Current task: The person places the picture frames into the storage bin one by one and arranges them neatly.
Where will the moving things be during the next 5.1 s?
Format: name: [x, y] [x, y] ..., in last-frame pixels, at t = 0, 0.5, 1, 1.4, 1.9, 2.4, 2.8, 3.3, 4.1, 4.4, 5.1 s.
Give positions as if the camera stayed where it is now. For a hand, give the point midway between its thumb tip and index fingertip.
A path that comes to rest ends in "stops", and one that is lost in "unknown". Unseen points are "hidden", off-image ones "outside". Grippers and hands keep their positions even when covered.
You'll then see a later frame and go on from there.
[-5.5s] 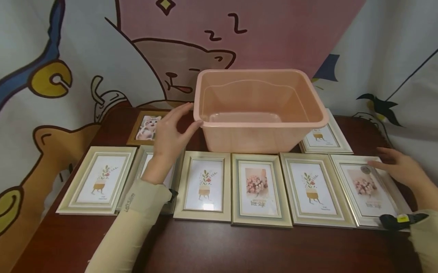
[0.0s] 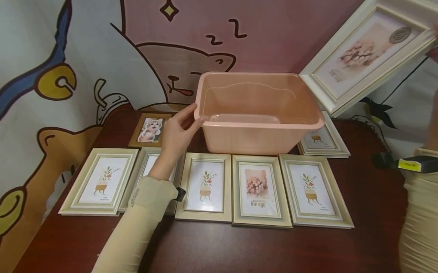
white picture frame with pink bouquet print and round sticker: hidden [341, 59] [320, 68] [311, 77] [304, 86] [299, 94] [298, 97] [299, 100] [299, 103] stops

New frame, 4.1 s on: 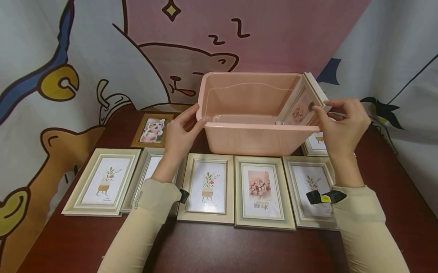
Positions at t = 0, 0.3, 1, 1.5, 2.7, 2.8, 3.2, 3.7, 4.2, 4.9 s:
cream picture frame with potted plant print: [316, 193] [316, 193] [316, 193] [316, 193] [316, 193] [316, 193] [316, 193] [316, 193] [320, 194] [325, 200]
right hand: [329, 102] [329, 105] [334, 108] [349, 121] [338, 159] [338, 160] [336, 163] [335, 166] [335, 165] [339, 168]

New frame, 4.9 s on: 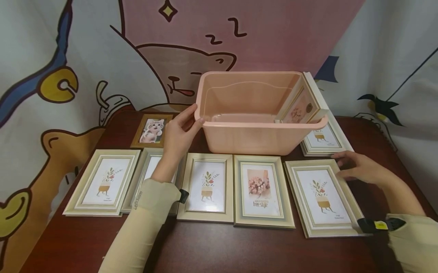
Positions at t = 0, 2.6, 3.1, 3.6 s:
cream picture frame with potted plant print: [324, 197] hidden hidden [343, 77]

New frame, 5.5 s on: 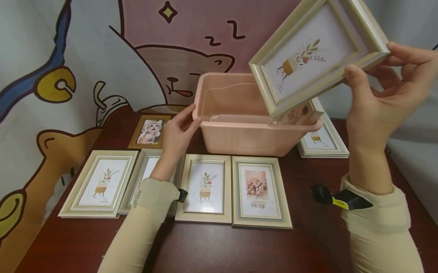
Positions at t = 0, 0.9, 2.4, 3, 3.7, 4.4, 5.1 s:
cream picture frame with potted plant print: [311, 56] [314, 77] [299, 100] [291, 105] stops
right hand: [375, 54] [358, 74] [317, 108] [313, 110] [315, 106] [320, 127] [298, 148]

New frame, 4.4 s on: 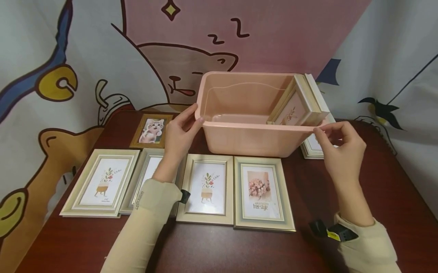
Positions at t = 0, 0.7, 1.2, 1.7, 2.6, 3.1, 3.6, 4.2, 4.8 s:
cream and green picture frame with free style bouquet print: [262, 192] [262, 192] [262, 192] [262, 192] [264, 196] [268, 197] [275, 188] [287, 157] [298, 105]
right hand: [326, 128] [302, 149] [291, 158] [284, 167] [289, 166] [299, 167] [318, 161] [346, 135] [369, 95]

